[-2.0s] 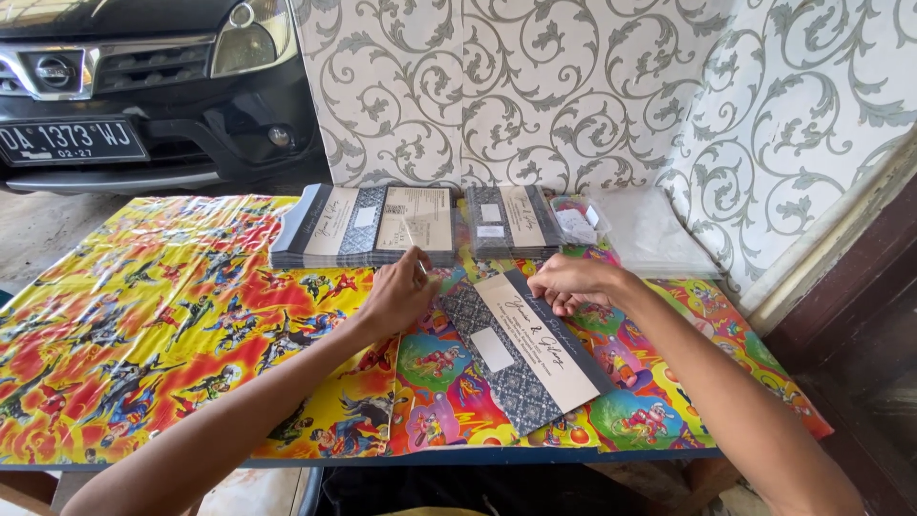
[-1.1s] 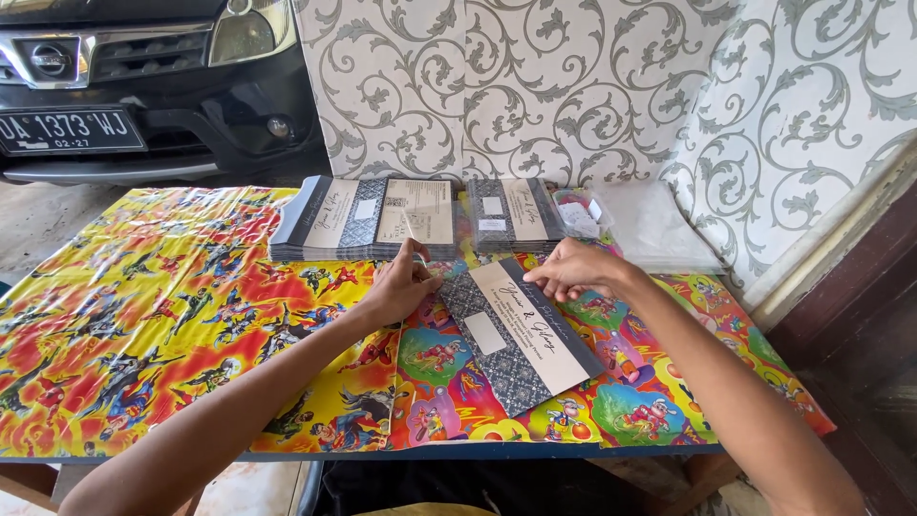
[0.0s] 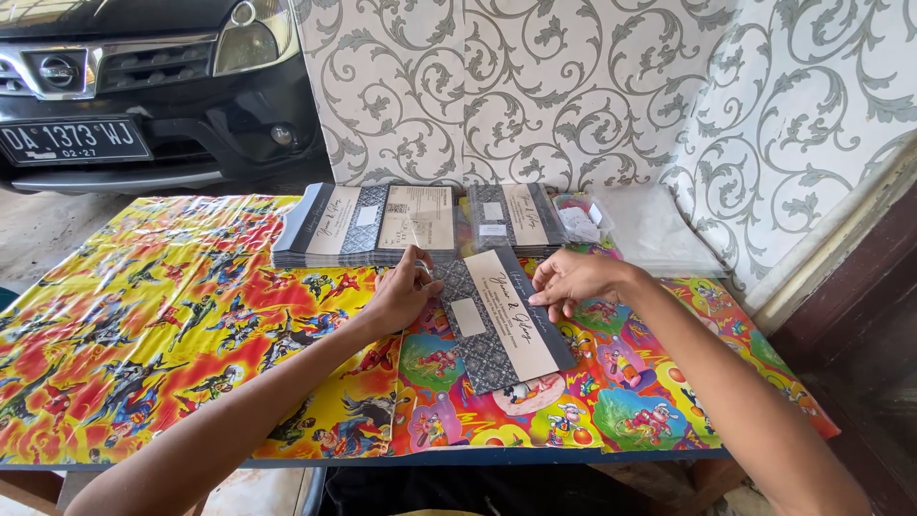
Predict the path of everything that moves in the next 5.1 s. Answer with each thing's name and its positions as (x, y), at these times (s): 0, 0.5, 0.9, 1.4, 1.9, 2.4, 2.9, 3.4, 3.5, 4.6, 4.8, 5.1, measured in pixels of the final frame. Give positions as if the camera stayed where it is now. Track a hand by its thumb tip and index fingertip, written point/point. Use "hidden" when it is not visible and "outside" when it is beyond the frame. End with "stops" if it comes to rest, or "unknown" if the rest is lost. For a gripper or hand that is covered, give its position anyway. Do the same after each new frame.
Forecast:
navy and cream invitation card: (499, 317) (495, 308) (493, 305) (485, 295) (485, 291) (481, 291) (475, 281) (464, 259) (463, 258) (454, 245) stops
left hand: (438, 285)/(431, 267) (440, 285)/(429, 266) (440, 285)/(429, 265) (437, 283)/(427, 267) (440, 286)/(427, 268) (441, 285)/(427, 267) (440, 285)/(430, 266) (439, 285)/(431, 266) (440, 284)/(432, 266) (441, 286)/(436, 270) (441, 282)/(436, 270) (457, 297)/(438, 276)
right hand: (535, 302)/(532, 300) (537, 305)/(539, 282) (539, 310)/(548, 283) (534, 302)/(548, 277) (529, 292)/(544, 285) (513, 310)/(521, 281) (524, 337)/(506, 305) (497, 306)/(496, 299) (496, 308)/(495, 301) (489, 286)/(492, 284) stops

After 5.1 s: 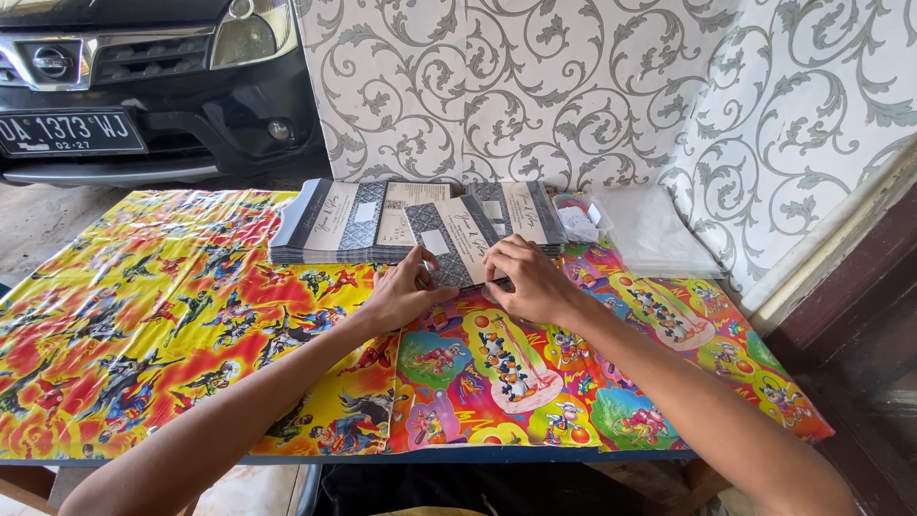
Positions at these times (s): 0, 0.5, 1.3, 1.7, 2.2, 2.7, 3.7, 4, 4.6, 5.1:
small white paper label: hidden hidden hidden hidden hidden hidden (571, 224) (563, 218) (483, 285) (483, 287)
left hand: (455, 295)/(436, 274) (453, 298)/(438, 279) (450, 298)/(437, 281) (451, 298)/(438, 280) (450, 298)/(437, 280) (451, 298)/(436, 281) (455, 304)/(435, 278) (454, 274)/(435, 263) (463, 274)/(460, 278) (473, 291)/(467, 296)
right hand: (488, 284)/(492, 283) (548, 222)/(561, 206) (555, 227)/(576, 232) (562, 228)/(579, 237) (574, 221)/(580, 229) (568, 224)/(579, 238) (579, 220)/(581, 228) (556, 206)/(559, 207) (476, 268)/(475, 263) (475, 269)/(483, 271)

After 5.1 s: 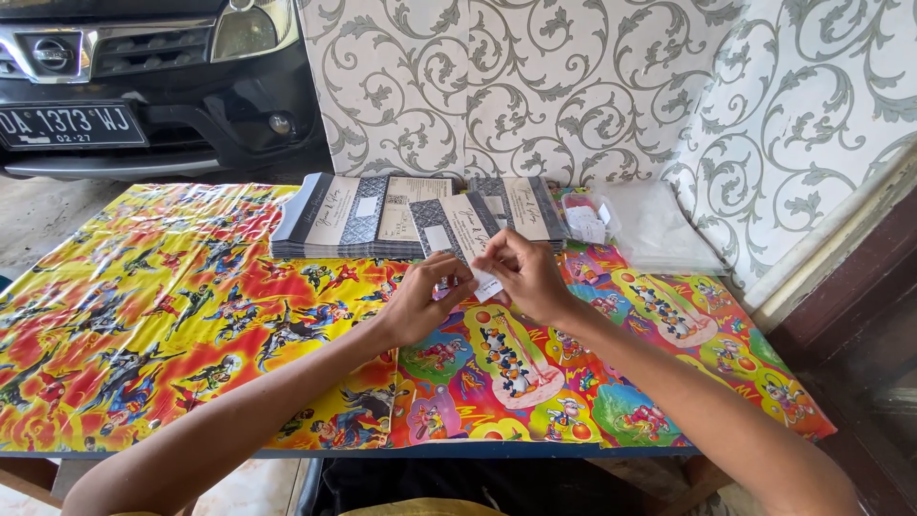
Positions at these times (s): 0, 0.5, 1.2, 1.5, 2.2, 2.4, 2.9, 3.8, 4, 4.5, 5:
small white paper label: (486, 282) (469, 254) (466, 269) (466, 269) (458, 255) (460, 253) hidden hidden hidden hidden hidden
left hand: (476, 286)/(469, 291) (455, 260)/(454, 272) (463, 268)/(462, 277) (462, 267)/(461, 278) (460, 256)/(458, 270) (457, 258)/(456, 273) (458, 284)/(460, 272) (453, 283)/(457, 273) stops
right hand: (477, 264)/(486, 267) (464, 276)/(476, 232) (468, 290)/(463, 253) (470, 285)/(464, 255) (478, 275)/(468, 266) (479, 273)/(470, 274) (496, 271)/(500, 277) (492, 281)/(495, 289) (484, 285)/(492, 293) (481, 284)/(486, 287) (489, 292)/(492, 285)

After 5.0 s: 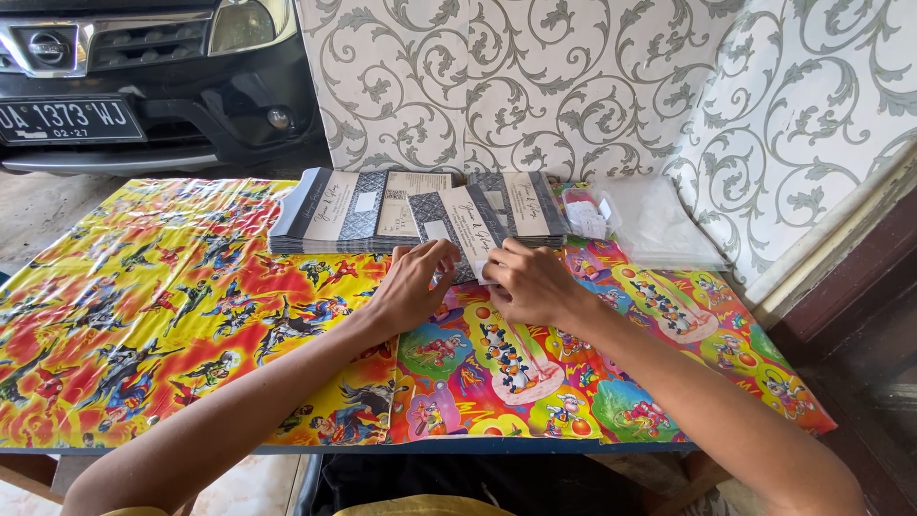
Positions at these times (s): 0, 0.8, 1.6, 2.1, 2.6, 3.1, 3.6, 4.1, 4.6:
small white paper label: hidden (484, 262) (456, 218) (456, 216) (456, 219) (455, 218) (459, 210) (459, 214) (459, 219)
left hand: (450, 275)/(460, 262) (452, 279)/(460, 263) (455, 288)/(460, 271) (451, 286)/(460, 271) (443, 268)/(425, 264) (450, 279)/(432, 269) (448, 279)/(437, 263) stops
right hand: (490, 288)/(492, 281) (501, 289)/(513, 293) (527, 244)/(531, 245) (520, 252)/(528, 251) (523, 252)/(531, 251) (522, 256)/(531, 250) (527, 253)/(542, 232) (518, 232)/(539, 228) (495, 276)/(497, 274)

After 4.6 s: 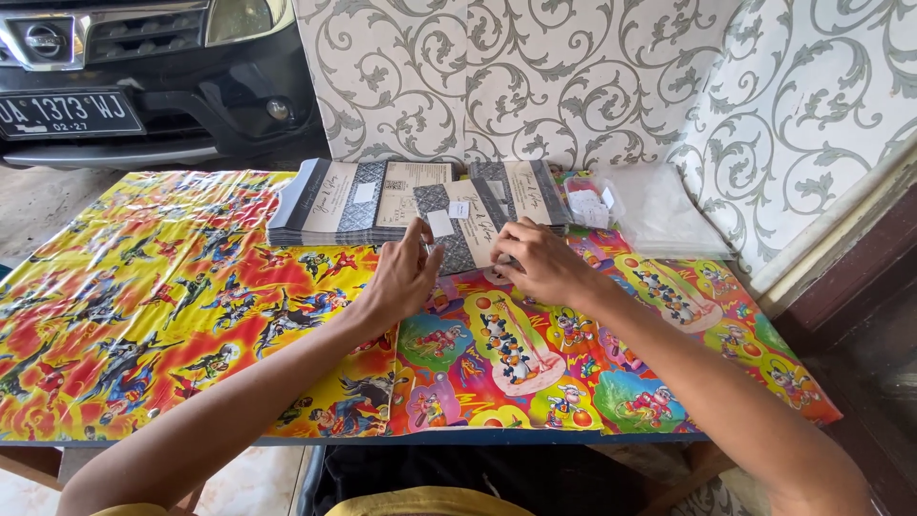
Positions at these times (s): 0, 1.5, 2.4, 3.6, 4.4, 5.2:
small white paper label: (458, 209) (471, 224) stops
left hand: (440, 255)/(438, 249) (458, 285)/(455, 287) (454, 286)/(455, 267) (443, 284)/(442, 276) (429, 262)/(431, 263) (444, 271)/(435, 288)
right hand: (496, 267)/(498, 265) (506, 286)/(510, 289) (502, 289)/(489, 284) (512, 250)/(506, 247) (520, 270)/(530, 285) (519, 271)/(527, 283)

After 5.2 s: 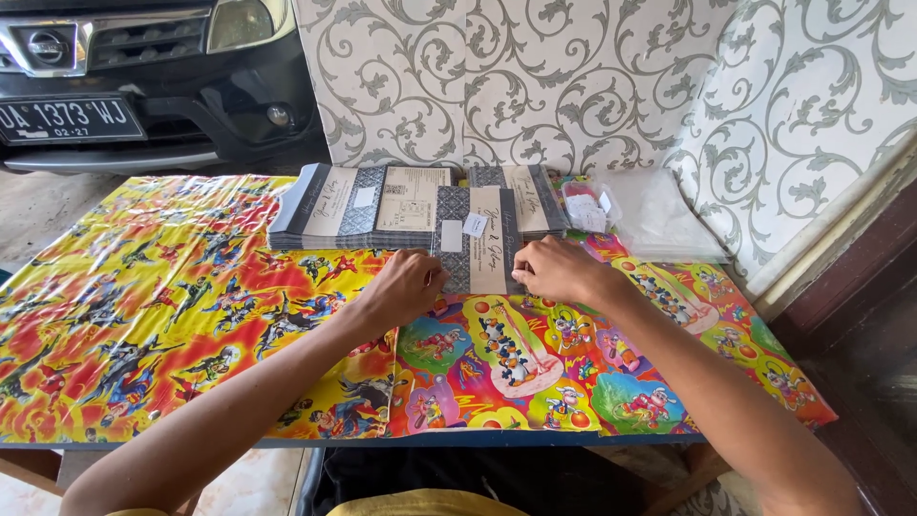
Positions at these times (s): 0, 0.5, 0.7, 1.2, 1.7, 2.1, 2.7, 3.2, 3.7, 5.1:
navy and cream invitation card: (477, 239) (476, 238) (479, 238) (476, 239) (459, 228) (456, 221) (427, 196) (445, 188) (459, 207) (473, 253)
clear plastic sleeve: (477, 239) (476, 238) (479, 238) (476, 239) (459, 228) (456, 221) (427, 196) (445, 188) (459, 207) (473, 253)
small white paper label: (474, 225) (474, 224) (475, 222) (474, 222) (459, 212) (455, 205) (422, 185) (438, 183) (453, 248) (479, 290)
left hand: (442, 274)/(434, 290) (439, 267)/(419, 288) (435, 267)/(425, 281) (448, 262)/(443, 274) (448, 254)/(446, 257) (428, 232)/(429, 240) (449, 242)/(445, 254) (469, 266)/(443, 283) (386, 205)/(351, 199) (410, 204)/(425, 234)
right hand: (517, 273)/(525, 285) (520, 269)/(528, 285) (537, 266)/(553, 276) (523, 287)/(484, 255) (512, 274)/(490, 249) (508, 241)/(495, 245) (477, 249)/(502, 194) (487, 239)/(492, 260) (530, 202)/(534, 239) (532, 202)/(535, 237)

